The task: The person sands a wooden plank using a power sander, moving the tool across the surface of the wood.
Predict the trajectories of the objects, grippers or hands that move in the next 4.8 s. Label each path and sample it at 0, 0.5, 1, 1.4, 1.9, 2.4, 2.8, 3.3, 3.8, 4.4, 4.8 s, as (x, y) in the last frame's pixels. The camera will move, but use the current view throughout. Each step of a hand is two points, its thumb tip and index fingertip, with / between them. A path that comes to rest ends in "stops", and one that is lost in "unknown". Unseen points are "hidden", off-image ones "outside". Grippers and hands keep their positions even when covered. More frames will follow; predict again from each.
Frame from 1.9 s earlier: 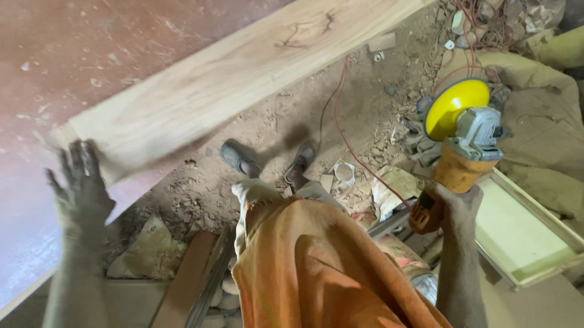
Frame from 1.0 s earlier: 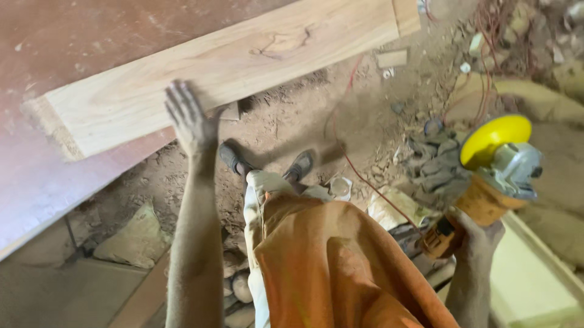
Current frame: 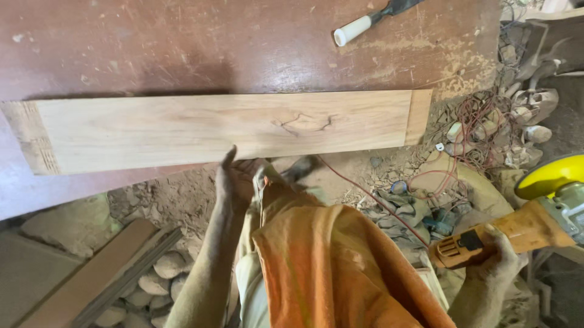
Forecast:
orange power sander with yellow disc: (534, 223) (532, 184) (523, 167) (519, 157) (515, 147) (484, 143) (452, 130) (404, 124) (366, 133) (310, 138) (287, 146)
long pale wooden plank: (230, 128) (201, 131) (171, 139) (189, 127) (191, 121) (185, 118) (273, 104) stops
left hand: (235, 150)/(247, 148) (263, 147)/(239, 87) (212, 133)/(167, 105) (302, 150)/(259, 129) (264, 133)/(268, 107) (205, 143)/(150, 126) (286, 136)/(238, 117) (232, 137)/(185, 116) (151, 127)/(90, 121) (130, 122)/(88, 114) (133, 123)/(86, 115)
right hand: (491, 233)/(502, 229) (494, 198)/(506, 190) (489, 188)/(506, 170) (487, 178)/(503, 160) (485, 168)/(499, 154) (464, 167)/(469, 155) (434, 154)/(439, 140) (393, 151)/(401, 137) (361, 160)/(367, 145) (307, 168)/(310, 152) (291, 173)/(304, 155)

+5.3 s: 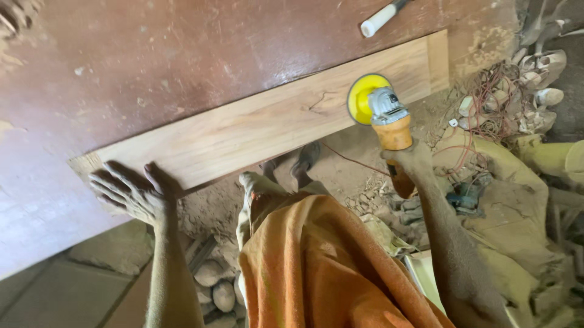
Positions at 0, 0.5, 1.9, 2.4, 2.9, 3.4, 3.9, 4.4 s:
orange power sander with yellow disc: (391, 129) (430, 122) (502, 42) (471, 0) outside outside outside outside
left hand: (148, 165)/(104, 164) (333, 167)/(327, 154) (508, 55)/(486, 52) (467, 17)/(433, 16) (465, 3)/(436, 2) (461, 2)/outside (457, 69)/(458, 50) (305, 136)/(279, 140)
right hand: (384, 155)/(395, 148) (404, 143)/(405, 139) (468, 87)/(450, 87) (472, 163)/(466, 159) (477, 184)/(471, 179) (485, 184)/(480, 181) (479, 157)/(474, 151) (456, 110)/(452, 102)

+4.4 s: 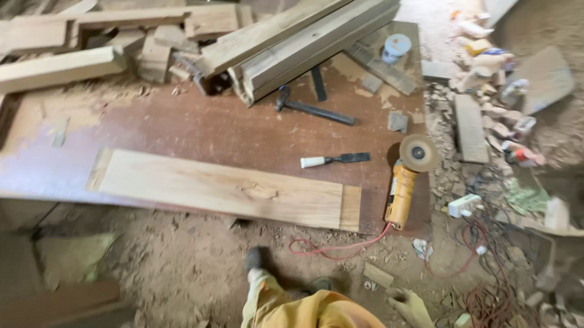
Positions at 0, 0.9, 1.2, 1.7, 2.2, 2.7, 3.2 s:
long pale wooden plank: (226, 190) (226, 190) (213, 222) (166, 227) (147, 228) (178, 220) (186, 233)
left hand: (236, 268)/(215, 265) (225, 246)/(232, 199) (227, 257)/(237, 208) (132, 260)/(124, 224) outside (118, 281)/(102, 273) (171, 228)/(165, 195)
right hand: (384, 294)/(385, 286) (320, 312)/(328, 311) (313, 288)/(323, 284) (327, 273)/(338, 264) (280, 231)/(290, 232) (305, 228)/(308, 235) (351, 235)/(355, 237)

